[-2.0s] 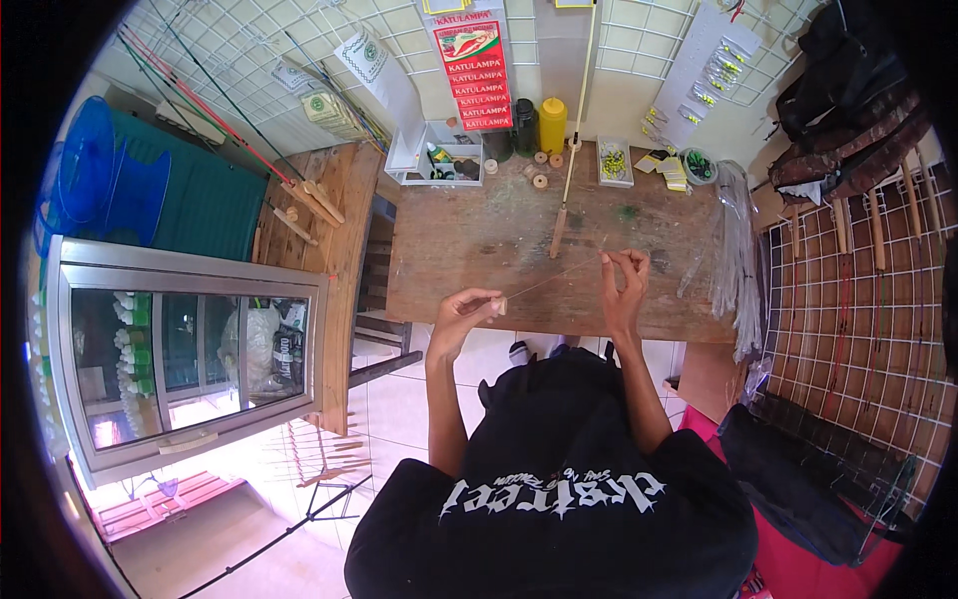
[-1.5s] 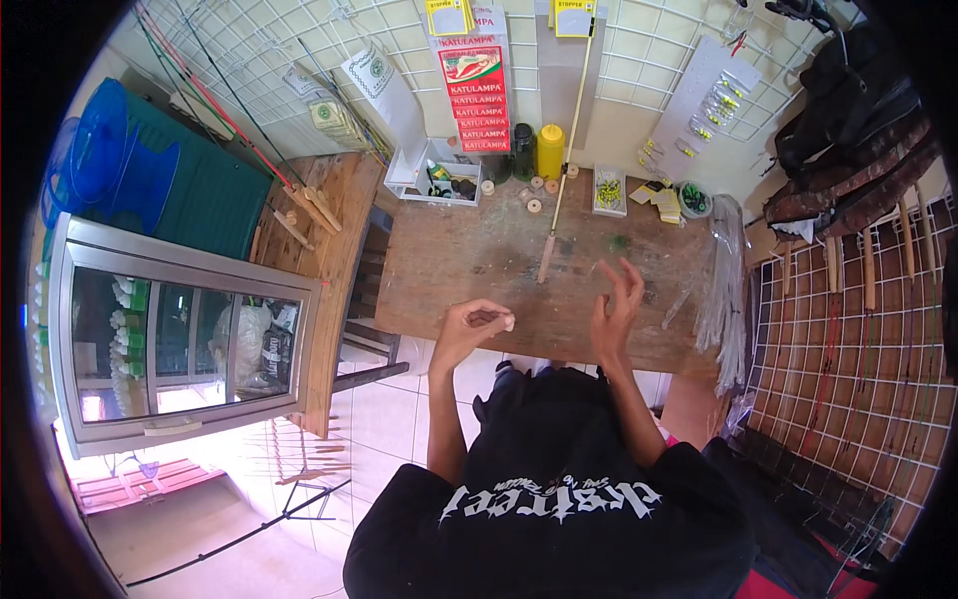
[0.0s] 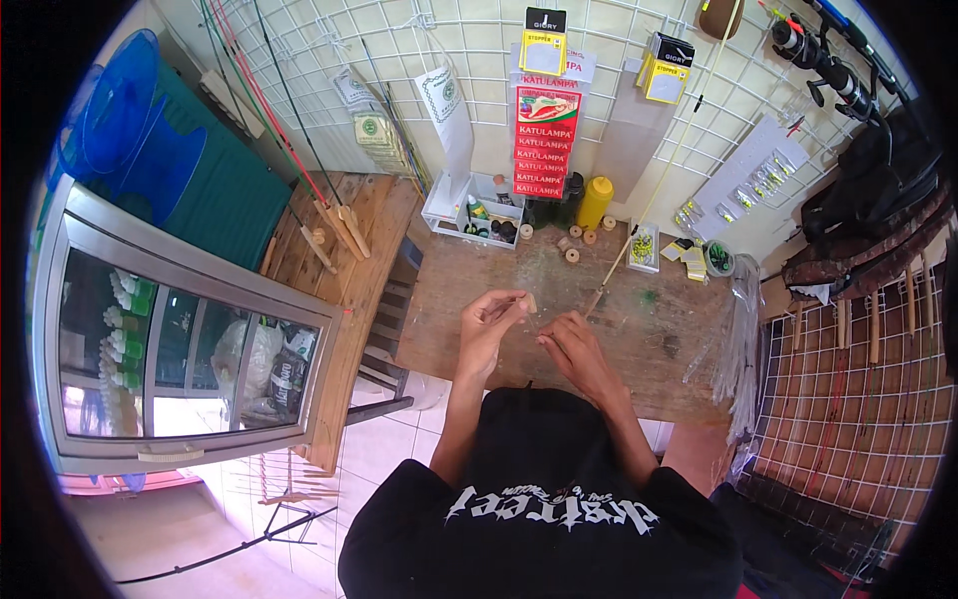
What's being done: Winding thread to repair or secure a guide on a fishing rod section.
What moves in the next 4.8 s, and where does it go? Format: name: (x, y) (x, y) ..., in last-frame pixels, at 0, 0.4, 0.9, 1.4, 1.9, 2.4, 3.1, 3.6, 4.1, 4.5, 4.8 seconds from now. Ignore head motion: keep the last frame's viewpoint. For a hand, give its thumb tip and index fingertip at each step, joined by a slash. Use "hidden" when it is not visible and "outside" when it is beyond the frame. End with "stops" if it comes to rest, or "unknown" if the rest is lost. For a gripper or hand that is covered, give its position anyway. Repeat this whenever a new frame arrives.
small wooden spool of line: (527, 302) (550, 315) (562, 335) (555, 306) (566, 329) (566, 334) (564, 335) (533, 298) (521, 279) (514, 257) (548, 303)
left hand: (524, 307)/(522, 294) (537, 309)/(544, 297) (564, 340)/(563, 328) (556, 311)/(553, 299) (561, 325)/(566, 316) (566, 331)/(568, 320) (564, 340)/(560, 331) (535, 302)/(529, 293) (524, 283)/(514, 272) (499, 256)/(502, 247) (537, 294)/(541, 283)
right hand: (543, 341)/(546, 336) (563, 341)/(565, 334) (581, 328)/(584, 323) (568, 340)/(567, 332) (574, 337)/(573, 328) (575, 329)/(577, 322) (574, 329)/(574, 320) (584, 320)/(588, 301) (570, 315)/(567, 310) (563, 315)/(560, 313) (584, 279)/(582, 279)

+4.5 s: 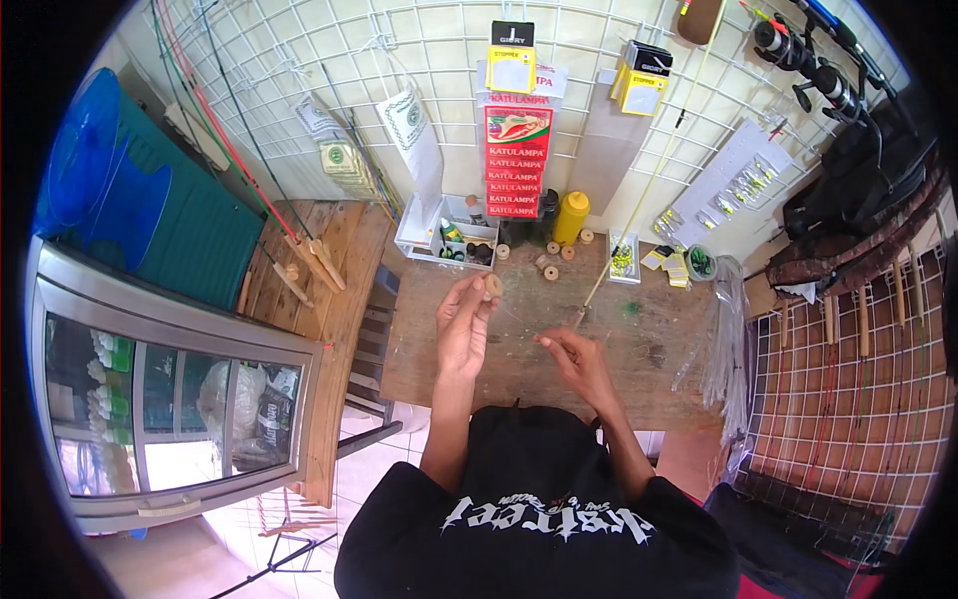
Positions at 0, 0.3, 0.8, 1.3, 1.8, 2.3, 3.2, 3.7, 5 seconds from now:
small wooden spool of line: (493, 285) (531, 330) (530, 295) (494, 270) (536, 335) (528, 285) (548, 343) (540, 332) (590, 324)
left hand: (476, 284)/(479, 275) (518, 322)/(522, 310) (517, 291)/(522, 286) (476, 268)/(483, 265) (532, 327)/(536, 319) (514, 280)/(520, 276) (543, 335)/(546, 328) (530, 324)/(535, 313) (586, 329)/(588, 311)
right hand: (546, 339)/(543, 337) (565, 300)/(563, 300) (545, 348)/(540, 339) (555, 344)/(556, 342) (588, 288)/(593, 287) (533, 354)/(531, 351) (555, 333)/(552, 333) (542, 340)/(539, 339) (599, 325)/(596, 313)

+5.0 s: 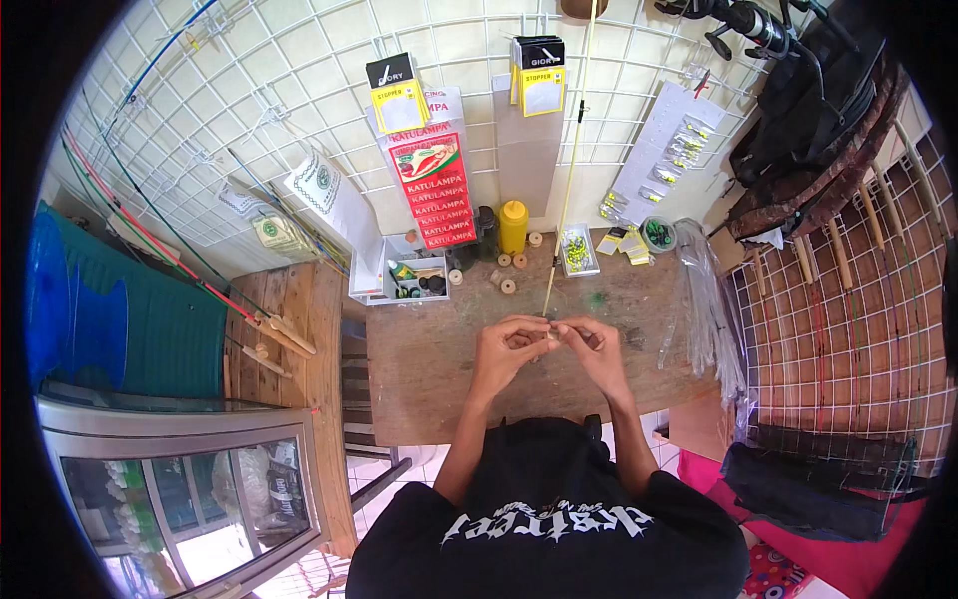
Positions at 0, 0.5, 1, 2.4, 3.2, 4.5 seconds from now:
small wooden spool of line: (554, 335) (575, 317) (544, 282) (532, 387) (533, 393) (529, 353)
yellow fishing rod with wooden handle: (572, 171) (572, 171) (575, 173) (558, 234) (558, 234) (537, 216)
left hand: (550, 342)/(548, 323) (568, 317)/(567, 312) (539, 284)/(541, 275) (541, 394)/(534, 384) (532, 398)/(527, 384) (529, 350)/(526, 344)
right hand: (564, 334)/(557, 322) (574, 327)/(575, 301) (546, 289)/(540, 271) (542, 372)/(543, 359) (542, 379)/(539, 376) (533, 362)/(532, 345)

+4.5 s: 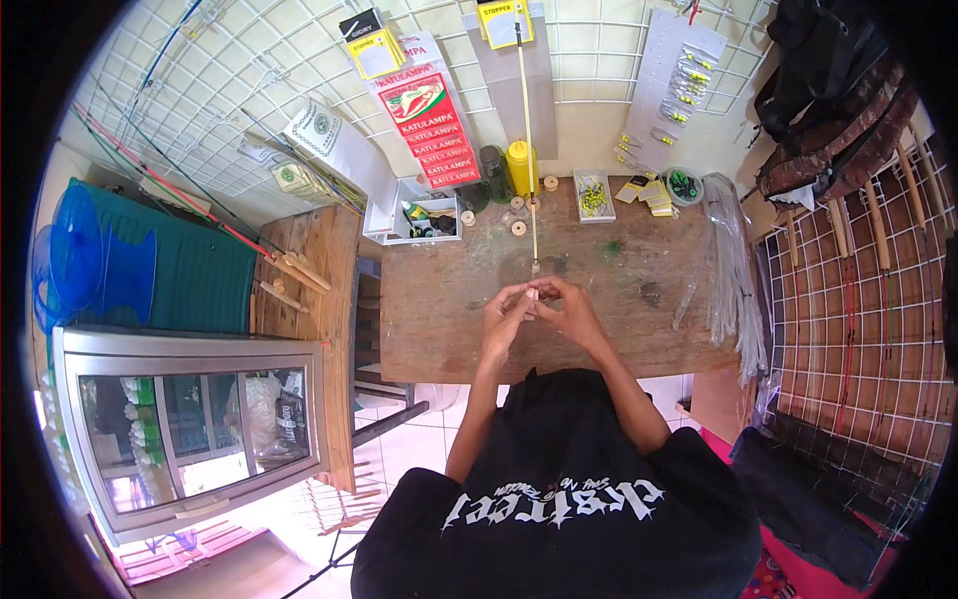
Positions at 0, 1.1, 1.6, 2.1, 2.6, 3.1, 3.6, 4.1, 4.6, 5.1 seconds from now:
small wooden spool of line: (531, 295) (537, 278) (538, 277) (540, 278) (543, 279) (546, 279) (548, 278) (547, 273) stops
yellow fishing rod with wooden handle: (528, 150) (521, 143) (520, 147) (528, 148) (539, 148) (550, 155) (561, 156) (564, 151) (566, 149) (553, 140)
left hand: (530, 292)/(530, 286) (540, 279)/(530, 272) (544, 276)/(529, 272) (545, 278)/(531, 272) (545, 281)/(534, 271) (546, 282)/(537, 273) (550, 283)/(540, 273) (550, 278)/(542, 262) stops
right hand: (534, 305)/(534, 287) (541, 288)/(543, 273) (592, 294)/(600, 279) (619, 308)/(624, 307) (582, 284)/(586, 276) (552, 300)/(559, 278) (545, 293)/(554, 269) (561, 291)/(557, 266) (563, 289)/(558, 263) (556, 302)/(553, 261)

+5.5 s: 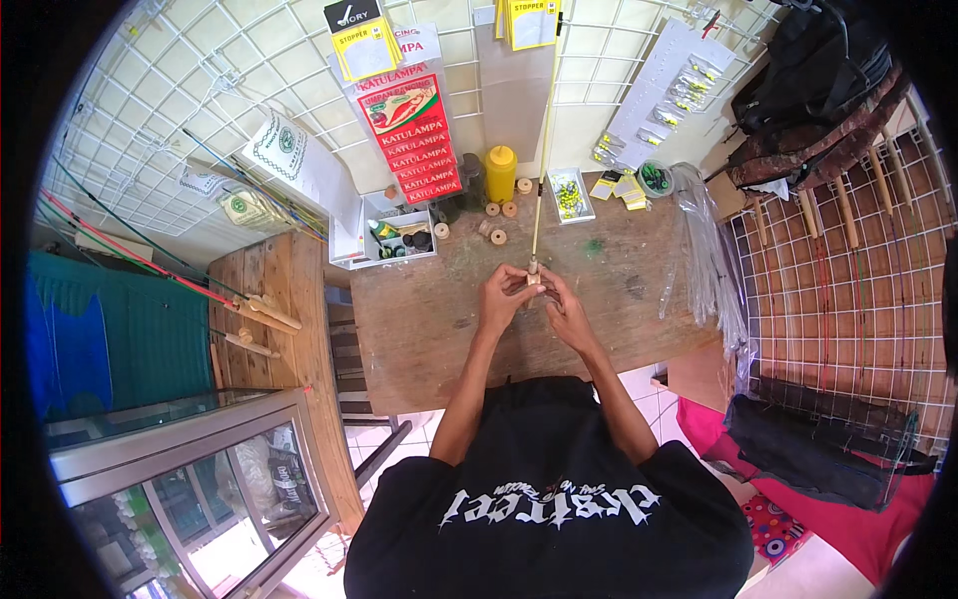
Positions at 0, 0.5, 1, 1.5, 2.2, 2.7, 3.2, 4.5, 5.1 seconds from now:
left hand: (540, 288)/(527, 276) (538, 291)/(528, 279) (540, 293)/(528, 279) (541, 289)/(526, 277) (538, 289)/(528, 275) (514, 277)/(511, 266) (532, 304)/(524, 289) (530, 324)/(519, 286) (530, 296)/(521, 278)
right hand: (550, 308)/(540, 267) (551, 293)/(535, 268) (546, 270)/(533, 265) (543, 265)/(531, 262) (537, 274)/(535, 270) (538, 276)/(535, 271) (535, 276)/(533, 270) (534, 277)/(533, 272) (530, 287)/(531, 278)

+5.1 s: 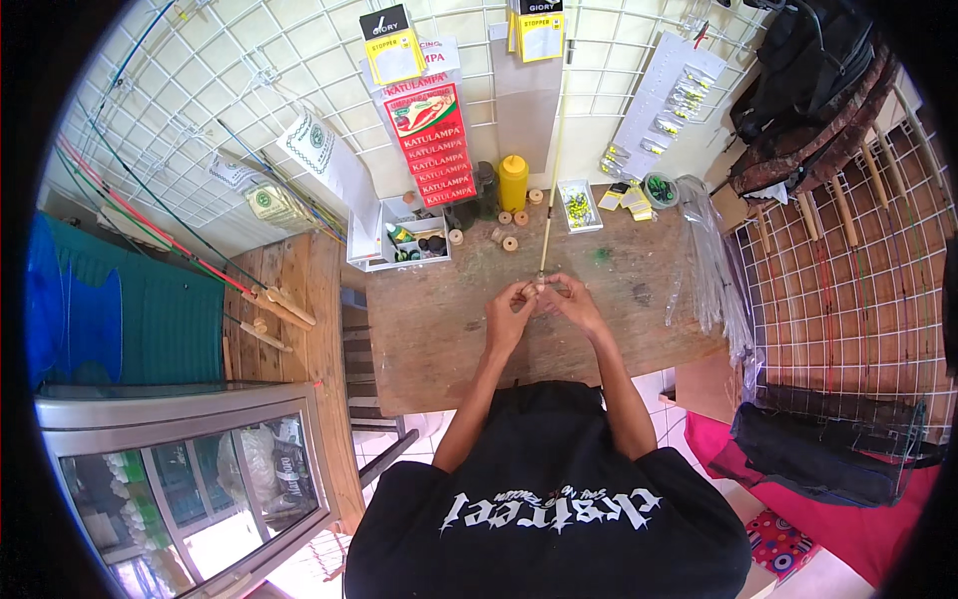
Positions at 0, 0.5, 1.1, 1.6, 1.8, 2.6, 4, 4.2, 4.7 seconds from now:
small wooden spool of line: (531, 291) (525, 290) (507, 311) (486, 329) (474, 336) (358, 323) (291, 312) stops
yellow fishing rod with wooden handle: (557, 156) (539, 154) (523, 114) (435, 92) (412, 86) (271, 145) (189, 152) (188, 140) (188, 97)
left hand: (539, 300)/(531, 282) (527, 298)/(526, 281) (523, 313)/(507, 292) (497, 324)/(484, 315) (485, 328)/(472, 322) (365, 321)/(349, 315) (288, 317)/(281, 308) stops
right hand: (540, 290)/(540, 283) (537, 286)/(531, 277) (518, 304)/(514, 297) (491, 312)/(483, 302) (470, 300)/(464, 292) (330, 288)/(329, 285) (249, 293)/(251, 283) (252, 292)/(254, 283) (257, 299)/(257, 287)

